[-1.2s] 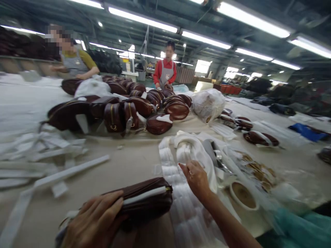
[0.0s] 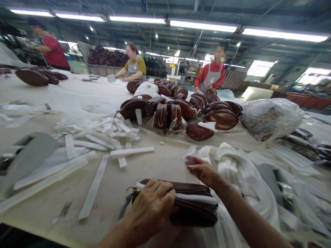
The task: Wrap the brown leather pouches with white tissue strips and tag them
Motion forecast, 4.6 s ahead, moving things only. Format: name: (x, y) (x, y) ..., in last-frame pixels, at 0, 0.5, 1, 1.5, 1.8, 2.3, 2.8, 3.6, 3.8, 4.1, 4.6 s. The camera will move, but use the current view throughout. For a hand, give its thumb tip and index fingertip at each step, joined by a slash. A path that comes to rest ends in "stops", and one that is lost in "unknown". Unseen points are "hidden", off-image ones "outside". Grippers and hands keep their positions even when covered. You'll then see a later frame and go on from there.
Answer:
brown leather pouch: (176, 203) (177, 204) (179, 204) (180, 204) (183, 206) (170, 186) (171, 196) (174, 194) stops
narrow white foam strip: (181, 196) (186, 196) (190, 195) (195, 195) hidden hidden hidden hidden hidden hidden hidden
white tissue strip: (192, 157) (174, 173) (169, 185) (163, 186) (161, 167) (166, 151) (168, 159) (168, 158) (170, 165) (168, 172) (170, 175)
left hand: (178, 203)/(177, 197) (177, 201)/(173, 180) (177, 201)/(182, 187) (175, 201)/(181, 188) (170, 182)/(168, 174) (172, 167)/(172, 166) (174, 174)/(171, 174) (170, 172)/(168, 169) (171, 171)/(167, 170) (165, 172)/(167, 171) (169, 171)/(167, 171)
right hand: (187, 169)/(187, 162) (180, 178)/(169, 187) (180, 184)/(170, 191) (178, 182)/(174, 182) unknown

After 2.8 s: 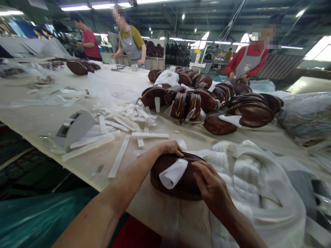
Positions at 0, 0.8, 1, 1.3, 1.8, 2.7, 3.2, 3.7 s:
white tissue strip: (182, 145) (182, 144) (183, 151) (181, 156) (182, 159) (182, 159) (182, 164) (188, 164)
left hand: (186, 159)/(183, 159) (182, 158)/(181, 155) (183, 157)/(180, 156) (177, 157)/(180, 157) (181, 157)/(180, 156) (177, 155)/(182, 153) (187, 195)/(189, 178) (184, 197)/(191, 186)
right hand: (198, 177)/(191, 169) (183, 147)/(183, 146) (180, 156)/(180, 156) (180, 161)/(179, 165) (182, 172)/(182, 168) (184, 180)/(179, 180) (191, 193)/(182, 187) (195, 202)/(187, 193)

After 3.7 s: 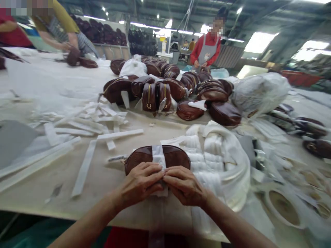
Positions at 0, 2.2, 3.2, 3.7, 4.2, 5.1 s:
brown leather pouch: (158, 162) (159, 171) (159, 165) stops
white tissue strip: hidden hidden (177, 188) (171, 188) (167, 191) (156, 208)
left hand: (161, 185)/(167, 173) (151, 182)/(166, 176) (153, 186)/(163, 174) (152, 181)/(163, 174) (153, 185)/(162, 177) (153, 188)/(162, 178)

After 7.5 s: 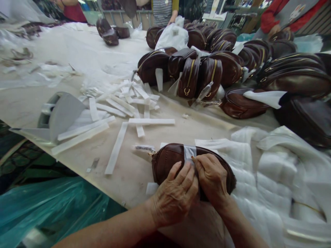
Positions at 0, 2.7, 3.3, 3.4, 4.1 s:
white tissue strip: (190, 154) (189, 153) (195, 157) (196, 157) (190, 153)
left hand: (197, 193)/(200, 176) (199, 194)/(200, 171) (198, 193)/(197, 171) (198, 192)/(197, 170) (196, 195)/(192, 187)
right hand: (195, 159)/(193, 165) (252, 217)/(253, 225) (189, 151)/(189, 151) (189, 152)/(185, 144) (195, 181)/(181, 174)

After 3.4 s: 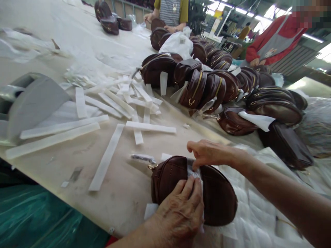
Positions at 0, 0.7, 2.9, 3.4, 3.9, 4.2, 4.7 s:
brown leather pouch: (194, 191) (195, 194) outside outside outside hidden hidden
brown leather pouch: (285, 145) (285, 145) (285, 145) (286, 144) outside (279, 218) (200, 195)
left hand: (206, 219)/(204, 191) (203, 222)/(198, 210) (236, 187)/(221, 175) unknown
right hand: (193, 168)/(189, 159) (204, 206)/(189, 197) outside (318, 145)/(317, 146) outside outside (254, 201)/(229, 180)

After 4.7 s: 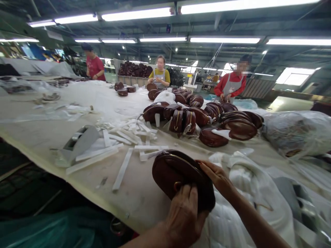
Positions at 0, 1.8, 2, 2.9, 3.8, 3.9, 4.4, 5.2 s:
brown leather pouch: (214, 136) (214, 137) (213, 138) (217, 138) (177, 177) (176, 177) (173, 179) (176, 182)
right hand: (199, 164)/(192, 161) (207, 117)/(207, 118) (212, 133)/(213, 133) (218, 136)/(221, 135) unknown

